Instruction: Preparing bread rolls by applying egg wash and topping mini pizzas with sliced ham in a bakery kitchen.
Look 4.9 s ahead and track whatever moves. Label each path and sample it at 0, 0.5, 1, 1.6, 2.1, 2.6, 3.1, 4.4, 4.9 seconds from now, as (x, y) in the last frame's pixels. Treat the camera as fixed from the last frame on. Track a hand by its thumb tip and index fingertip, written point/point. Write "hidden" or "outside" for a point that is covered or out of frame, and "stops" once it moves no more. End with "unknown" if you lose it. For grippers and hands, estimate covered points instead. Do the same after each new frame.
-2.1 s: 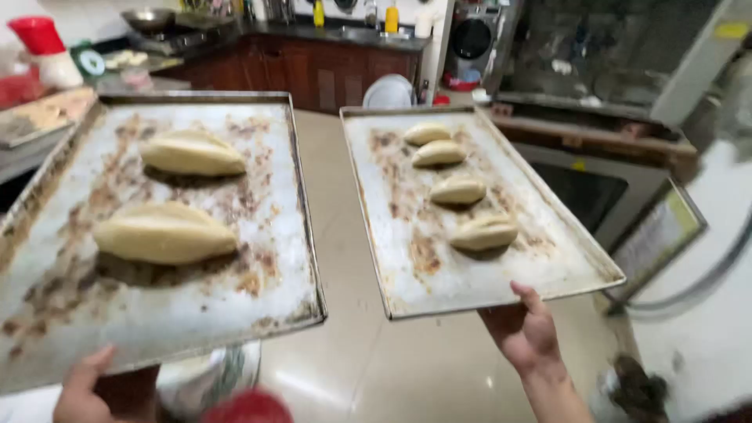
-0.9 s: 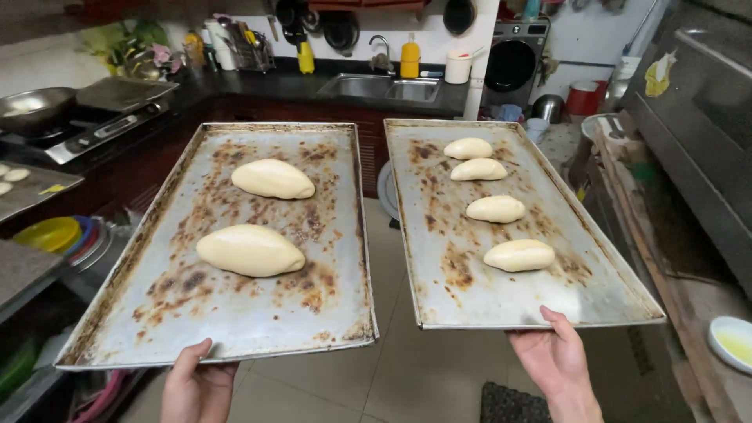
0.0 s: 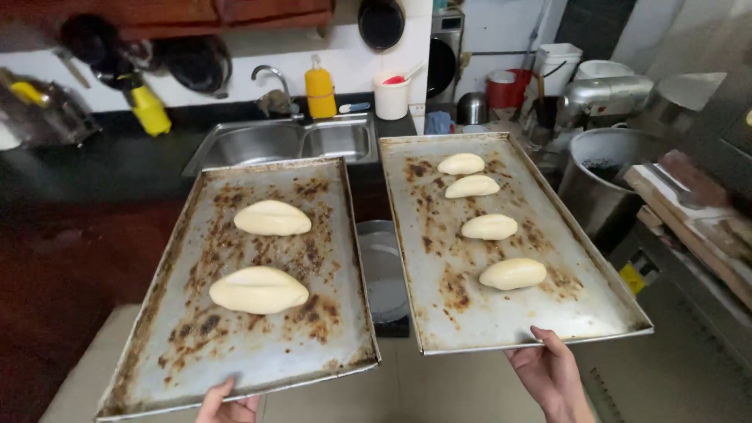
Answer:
metal baking tray with two large rolls: (259, 270) (262, 272) (265, 273) (265, 264) outside stops
metal baking tray with four small rolls: (493, 233) (491, 239) (485, 236) (480, 228) (470, 221) stops
right hand: (536, 329)/(536, 324) (535, 340)/(536, 339) (538, 346)/(529, 331) (529, 342)/(516, 324) unknown

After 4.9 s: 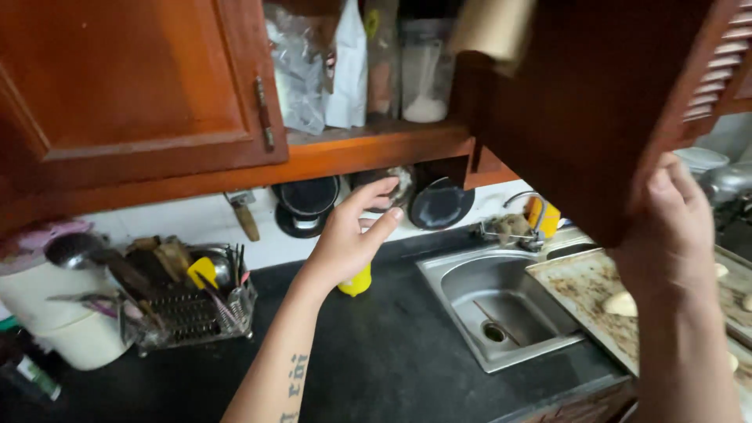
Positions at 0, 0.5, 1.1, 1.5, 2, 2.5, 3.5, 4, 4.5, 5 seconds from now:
clear piping bag with yellow filling: hidden hidden hidden hidden hidden hidden (346, 89) (337, 93) (393, 226) (441, 338)
wooden cabinet door: (587, 94) (643, 66) (594, 88) stops
white stand-up pouch with brown label: (348, 68) (348, 68) (348, 68) (348, 68) (348, 68) (373, 51) (339, 50) (341, 53) (394, 72) (394, 72)
left hand: (396, 217)/(393, 184) (378, 131)/(372, 118) (339, 144)/(333, 141) (320, 109)/(320, 87) (330, 102)/(331, 105) (357, 84)/(364, 86) (349, 19)/outside (308, 7)/outside (425, 154)/(433, 100) (433, 367)/(445, 371)
right hand: (653, 183)/(635, 162) (693, 180)/(704, 154) (606, 236)/(621, 217) (497, 247)/(487, 237) (480, 258)/(462, 252) (411, 189)/(407, 151) (327, 138)/(329, 106) (310, 151)/(327, 114) (382, 219)/(376, 233) (450, 329)/(427, 350)

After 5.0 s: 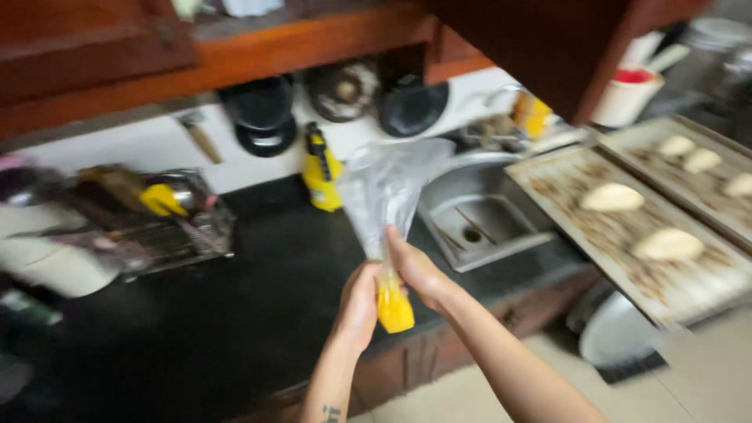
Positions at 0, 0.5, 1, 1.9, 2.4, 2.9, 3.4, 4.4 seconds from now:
clear piping bag with yellow filling: (385, 241) (636, 272) outside outside outside outside outside outside
left hand: (377, 268)/(390, 271) (622, 318)/(615, 302) outside outside outside outside outside outside
right hand: (392, 231)/(372, 253) (623, 283)/(616, 278) outside outside outside outside outside outside

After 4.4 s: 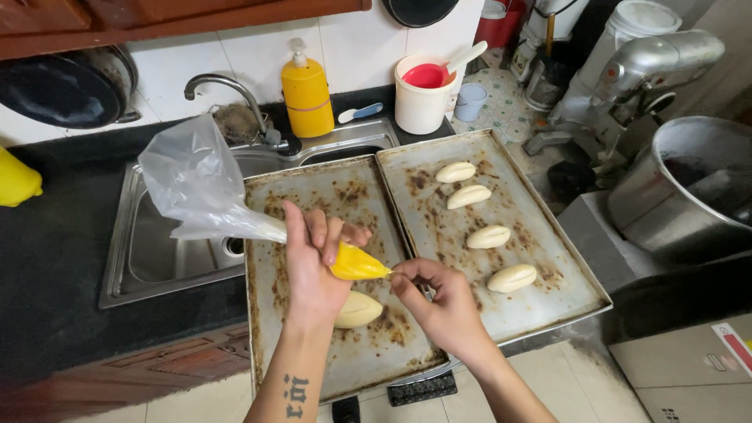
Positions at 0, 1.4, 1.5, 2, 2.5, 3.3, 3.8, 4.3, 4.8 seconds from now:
clear piping bag with yellow filling: (261, 226) (277, 180) (286, 184) (299, 185) (298, 185) (288, 189) (266, 192) (253, 193) (243, 253)
left hand: (281, 205)/(313, 244) (293, 175)/(311, 205) (302, 178)/(320, 207) (318, 180)/(327, 208) (318, 181)/(326, 208) (309, 185)/(324, 212) (286, 185)/(302, 211) (272, 182)/(287, 206) (266, 241)/(290, 271)
right hand: (398, 284)/(391, 280) (395, 233)/(390, 235) (395, 234)/(390, 237) (397, 243)/(390, 247) (394, 242)/(386, 246) (384, 244)/(381, 249) (375, 247)/(372, 251) (369, 250)/(367, 254) (383, 270)/(378, 274)

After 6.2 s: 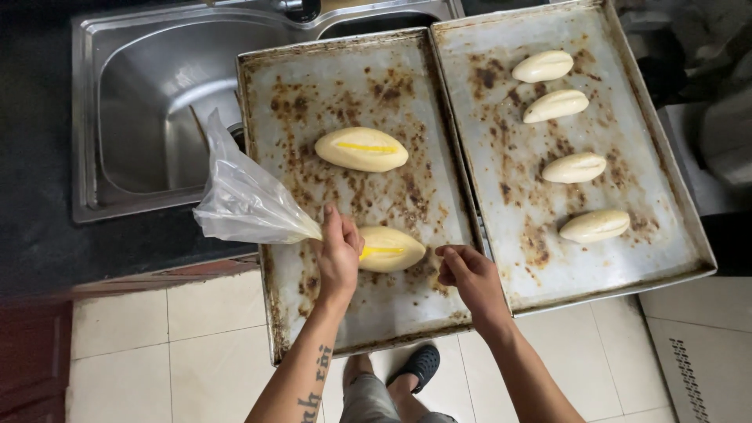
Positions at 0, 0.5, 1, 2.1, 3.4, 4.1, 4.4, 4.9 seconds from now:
clear piping bag with yellow filling: (291, 223) (267, 223) (187, 246) (143, 171) outside hidden hidden hidden
left hand: (328, 205)/(350, 247) (305, 205)/(326, 246) (213, 208)/(259, 257) (165, 162)/(204, 258) outside unknown
right hand: (449, 251)/(438, 254) (439, 248)/(429, 250) (423, 241)/(417, 242) (330, 260)/(324, 260) outside outside unknown

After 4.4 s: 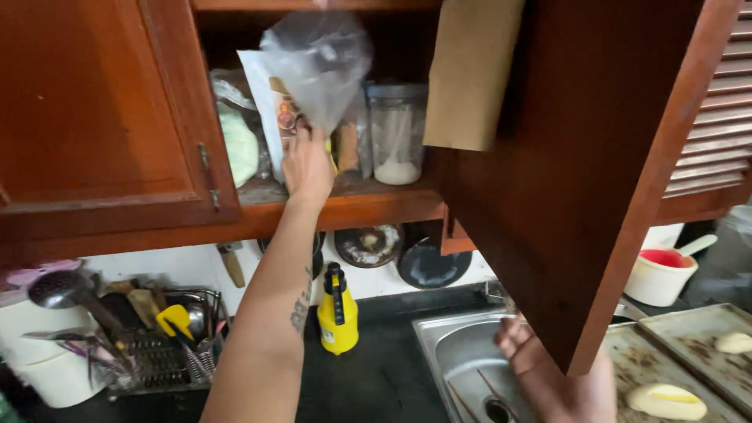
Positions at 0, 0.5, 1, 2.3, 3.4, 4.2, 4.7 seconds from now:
clear piping bag with yellow filling: (323, 106) (380, 138) (334, 130) (309, 129) hidden hidden hidden
wooden cabinet door: (558, 159) (538, 165) (530, 172) (466, 153) (342, 141) hidden hidden
left hand: (318, 152)/(313, 136) (361, 169)/(348, 144) (327, 162)/(323, 161) (317, 161)/(317, 159) (233, 227)/(222, 198) outside unknown
right hand: (557, 309)/(527, 290) (599, 290)/(533, 263) (597, 293)/(522, 268) (540, 294)/(469, 257) (401, 343)/(374, 338) outside unknown

